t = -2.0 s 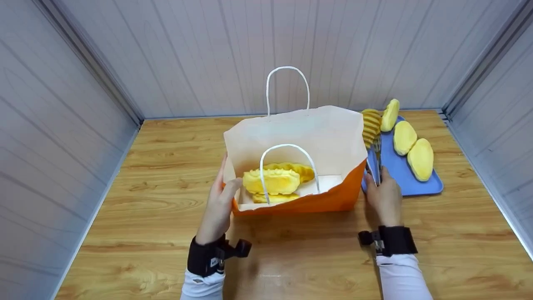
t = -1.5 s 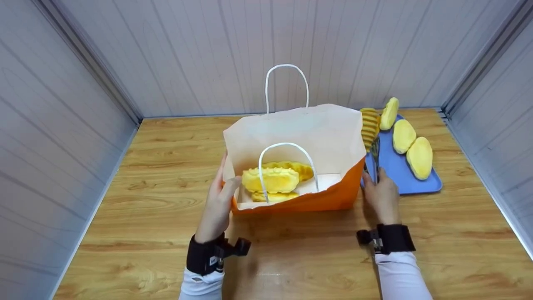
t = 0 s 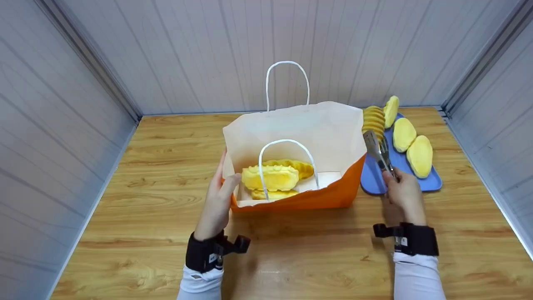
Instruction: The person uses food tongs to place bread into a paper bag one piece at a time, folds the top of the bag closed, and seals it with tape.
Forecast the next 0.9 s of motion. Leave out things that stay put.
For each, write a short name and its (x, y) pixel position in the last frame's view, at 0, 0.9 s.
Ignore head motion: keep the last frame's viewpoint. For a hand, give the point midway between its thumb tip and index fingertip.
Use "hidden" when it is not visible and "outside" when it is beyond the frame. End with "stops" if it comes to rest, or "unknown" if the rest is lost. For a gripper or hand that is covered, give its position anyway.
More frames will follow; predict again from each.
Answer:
metal food tongs: (382, 156) (403, 144)
ridged spiral bread: (374, 123) (394, 102)
right hand: (382, 169) (410, 161)

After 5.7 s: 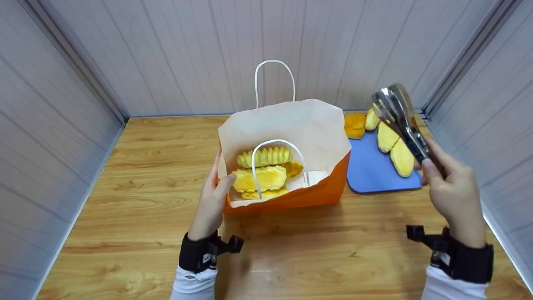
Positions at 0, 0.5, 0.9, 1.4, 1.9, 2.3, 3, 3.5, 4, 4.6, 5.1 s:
metal food tongs: (410, 129) (402, 163) (396, 170) (404, 180) (415, 184) (412, 184) (411, 178) (414, 182) (413, 194) (403, 195) (410, 181)
oval yellow bread: (402, 157) (402, 157) (402, 157) (402, 157) (402, 157) (402, 157) (403, 155) (403, 159) (396, 160) (383, 157) (385, 136)
right hand: (420, 147) (411, 177) (407, 185) (413, 193) (424, 196) (421, 198) (419, 190) (424, 195) (422, 210) (414, 213) (423, 199)

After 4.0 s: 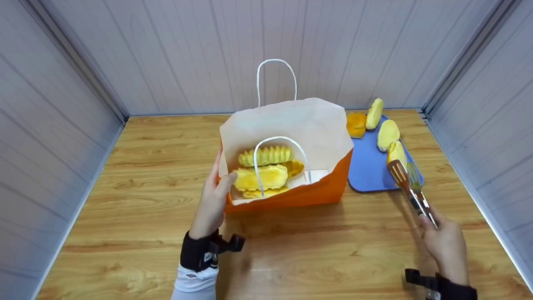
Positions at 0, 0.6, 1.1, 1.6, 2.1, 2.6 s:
metal food tongs: (414, 193) (404, 193) (411, 180) (399, 147) (351, 135) (320, 142)
oval yellow bread: (398, 159) (385, 156) (388, 135) (356, 106) (311, 127) (309, 142)
right hand: (423, 209) (415, 211) (424, 197) (425, 162) (378, 141) (351, 137)

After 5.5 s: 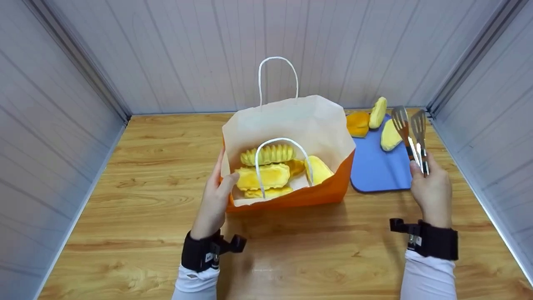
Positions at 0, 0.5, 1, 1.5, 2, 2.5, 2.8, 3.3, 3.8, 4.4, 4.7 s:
metal food tongs: (414, 140) (404, 152) (397, 155) (398, 157) (399, 156) (405, 154) (407, 152) (411, 145) (423, 131) (398, 117) (360, 119)
oval yellow bread: (391, 135) (391, 135) (391, 135) (394, 134) (394, 133) (396, 133) (397, 131) (397, 122) (393, 95) (339, 114) (326, 134)
right hand: (420, 155) (407, 163) (402, 166) (401, 168) (403, 167) (403, 169) (410, 165) (416, 162) (441, 150) (437, 112) (401, 111)

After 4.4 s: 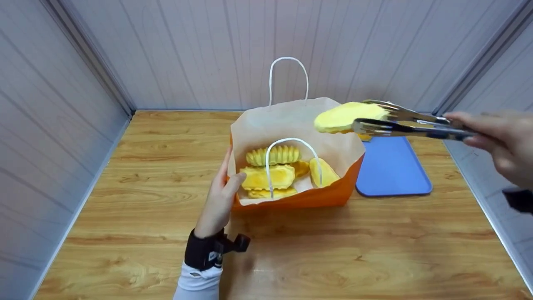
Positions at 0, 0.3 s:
metal food tongs: (410, 123) (370, 124)
oval yellow bread: (350, 118) (335, 137)
right hand: (449, 119) (413, 117)

